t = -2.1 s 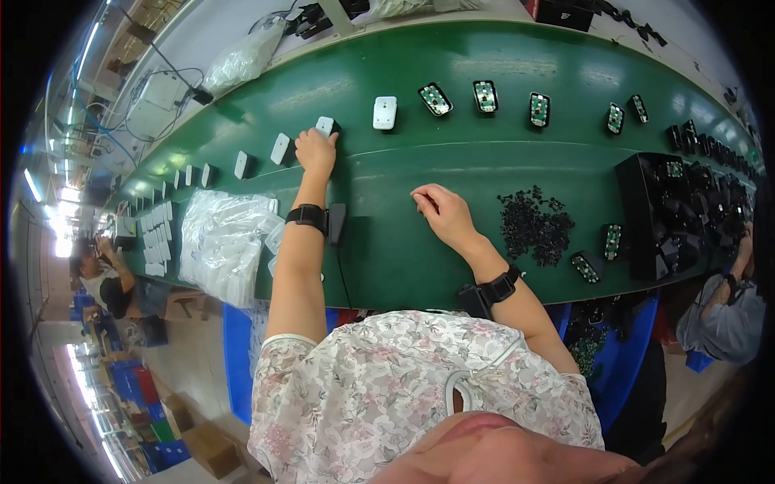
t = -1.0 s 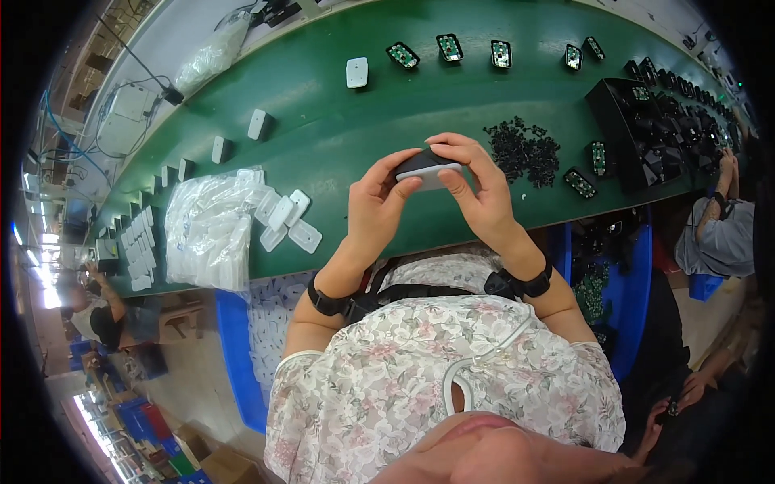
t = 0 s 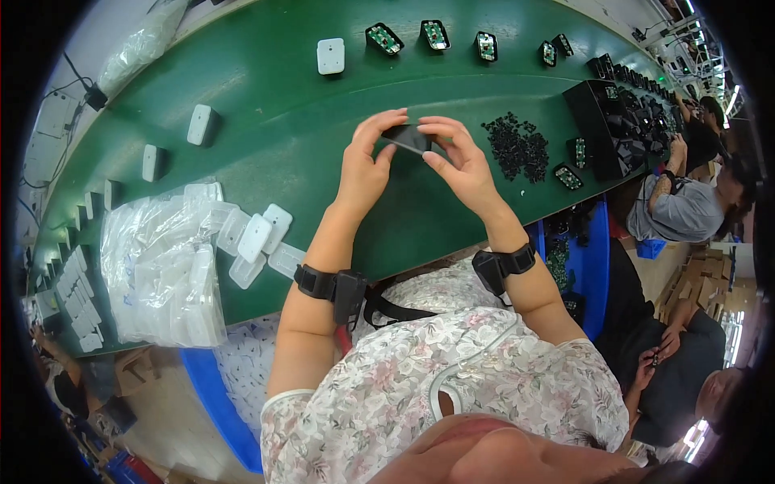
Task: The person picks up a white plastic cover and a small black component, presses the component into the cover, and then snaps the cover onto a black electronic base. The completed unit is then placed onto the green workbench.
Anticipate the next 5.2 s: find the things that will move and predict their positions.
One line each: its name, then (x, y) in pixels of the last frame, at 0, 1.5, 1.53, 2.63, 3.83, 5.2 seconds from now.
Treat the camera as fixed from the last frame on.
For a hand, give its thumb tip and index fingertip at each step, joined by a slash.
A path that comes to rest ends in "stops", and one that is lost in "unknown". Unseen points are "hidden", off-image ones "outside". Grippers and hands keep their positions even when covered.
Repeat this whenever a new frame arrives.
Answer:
white plastic cover: (406, 145) (391, 168) (391, 168) (403, 153) (411, 151) (420, 136)
black electronic base: (408, 134) (376, 133) (375, 133) (342, 140) (449, 118) (449, 118)
small black component: hidden hidden hidden hidden (420, 126) (415, 145)
left hand: (395, 144)/(402, 118) (374, 135)/(365, 99) (373, 137)/(365, 99) (337, 137)/(327, 117) (407, 145)/(405, 131) (411, 148)/(412, 140)
right hand: (429, 148)/(424, 126) (401, 144)/(391, 119) (400, 146)/(391, 120) (416, 173)/(414, 143) (429, 122)/(421, 113) (421, 145)/(426, 139)

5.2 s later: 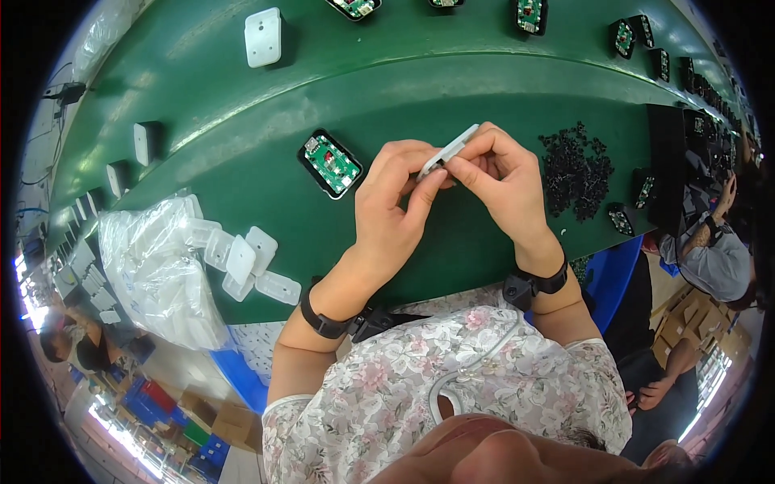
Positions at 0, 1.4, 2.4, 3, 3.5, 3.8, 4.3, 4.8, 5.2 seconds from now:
white plastic cover: (448, 151) (441, 160) (336, 172) (366, 177) hidden hidden hidden (331, 198) (201, 119)
black electronic base: (354, 6) (354, 6) (313, 0) (372, 151) (329, 214) (331, 208) (338, 200) (291, 220) hidden
small black component: (438, 165) (431, 160) (332, 165) (368, 174) hidden hidden hidden hidden hidden
left hand: (433, 168)/(436, 158) (387, 150)/(404, 141) (357, 187)/(315, 161) (352, 196)/(347, 165) (319, 214)/(334, 175) (321, 213)/(337, 178) (354, 193)/(333, 161) (316, 198)/(308, 177) (192, 131)/(205, 127)
right hand: (447, 164)/(456, 158) (449, 176)/(451, 151) (302, 2)/outside (422, 146)/(405, 110) (392, 186)/(358, 166) (395, 189)/(359, 168) (381, 168)/(351, 145) (342, 195)/(322, 148) (320, 159)/(308, 114)

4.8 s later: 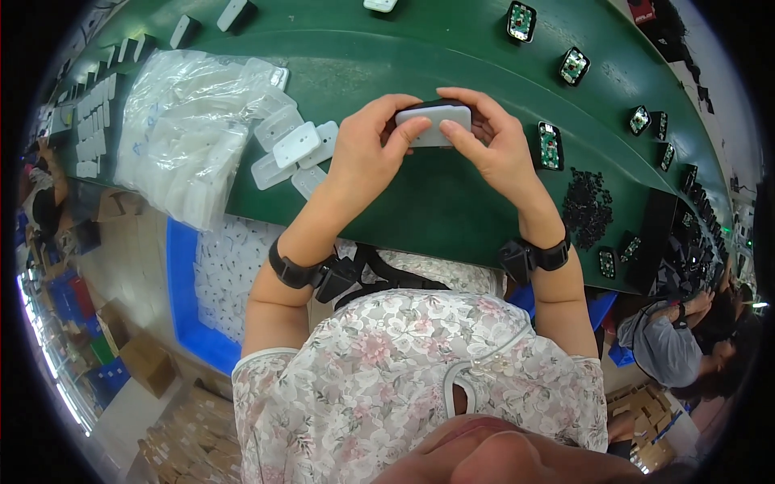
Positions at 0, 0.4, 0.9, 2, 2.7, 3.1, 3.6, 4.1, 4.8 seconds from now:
white plastic cover: (434, 126) (351, 21) (416, 78) (420, 151) (288, 361) (310, 338) (307, 102) (326, 2) (300, 2)
black electronic base: (434, 105) hidden hidden (444, 102) (293, 342) (309, 327) hidden hidden (317, 2)
left hand: (422, 120)/(418, 106) (338, 22)/(339, 30) (403, 71)/(396, 73) (406, 155)/(383, 99) (359, 457)/(276, 333) (304, 406)/(325, 350) (534, 225)/(550, 120) outside outside
right hand: (446, 127)/(441, 92) (444, 95)/(442, 66) (445, 70)/(442, 41) (455, 158)/(462, 82) (492, 366)/(582, 358) (522, 368)/(601, 338) unknown

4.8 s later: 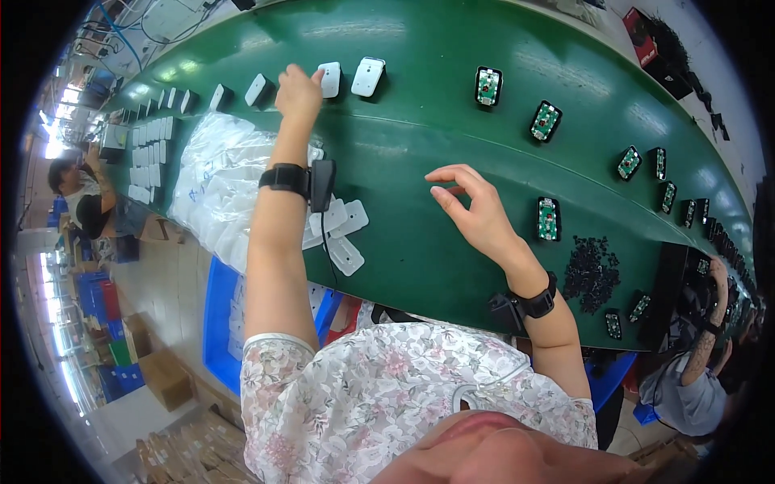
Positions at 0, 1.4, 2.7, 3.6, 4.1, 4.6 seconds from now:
white plastic cover: (328, 80) (311, 95) stops
black electronic base: (340, 82) (323, 104) stops
black unit with white cover: (368, 77) (460, 249) (454, 224) (372, 81) stops
white plastic cover: (329, 217) (329, 217) (329, 217) (329, 217) (335, 209) (468, 221)
left hand: (327, 73)/(307, 79) (448, 247)/(445, 217) (436, 209)/(431, 195) (364, 70)/(345, 77) (341, 217)/(328, 204) (449, 219)/(454, 212)
right hand: (438, 189)/(434, 178) (476, 253)/(477, 228) (470, 229)/(472, 190) (596, 256)/(603, 253) (613, 253)/(616, 254) (496, 244)/(496, 238)

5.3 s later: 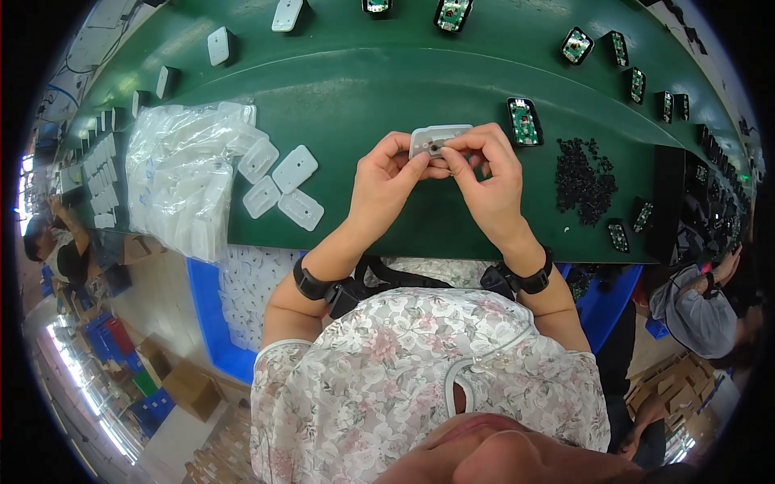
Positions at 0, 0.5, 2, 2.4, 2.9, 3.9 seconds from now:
black electronic base: (377, 5) (377, 5) (359, 6) (417, 125) (396, 151) (386, 122)
white plastic cover: (440, 142) (438, 141) (378, 129) (354, 131) stops
small black component: (435, 148) (431, 149) (374, 124) hidden hidden hidden
left hand: (424, 151)/(428, 144) (427, 154)/(429, 148) (402, 140)/(363, 111) (402, 150)/(382, 101) (395, 162)/(383, 112) (354, 145)/(339, 108)
right hand: (448, 151)/(453, 145) (443, 155)/(448, 153) outside (461, 105)/(432, 114) (422, 159)/(413, 140) (418, 131)/(407, 91)

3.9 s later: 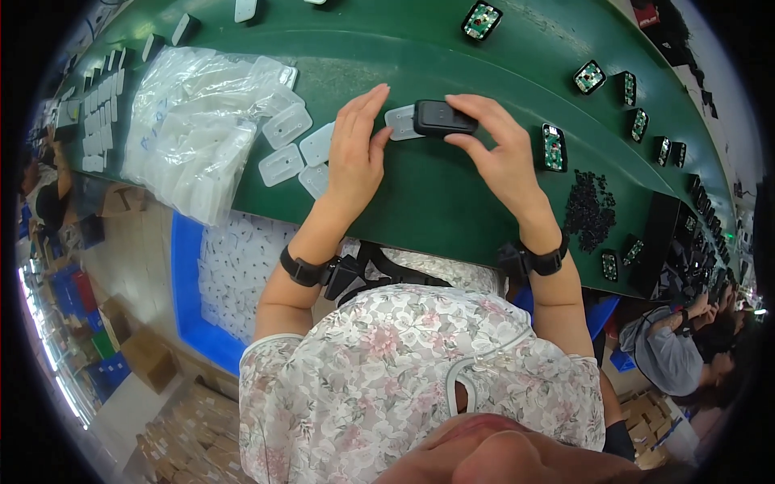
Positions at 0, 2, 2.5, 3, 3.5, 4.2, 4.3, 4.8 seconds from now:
black electronic base: (444, 117) (414, 117) (413, 124) (413, 123) (411, 97) outside hidden hidden
white plastic cover: (404, 122) hidden hidden hidden (417, 114) outside outside outside
left hand: (389, 132)/(389, 92) (389, 148)/(404, 111) (370, 147)/(392, 115) (387, 153)/(397, 117) (394, 115)/(389, 102) outside/(333, 3) outside/(333, 7) (346, 142)/(313, 115)
right hand: (459, 133)/(460, 94) (437, 131)/(421, 103) (425, 131)/(406, 104) (430, 130)/(410, 106) (425, 118)/(414, 87) (604, 172)/(618, 163) (595, 197)/(609, 188) (592, 189)/(597, 193)

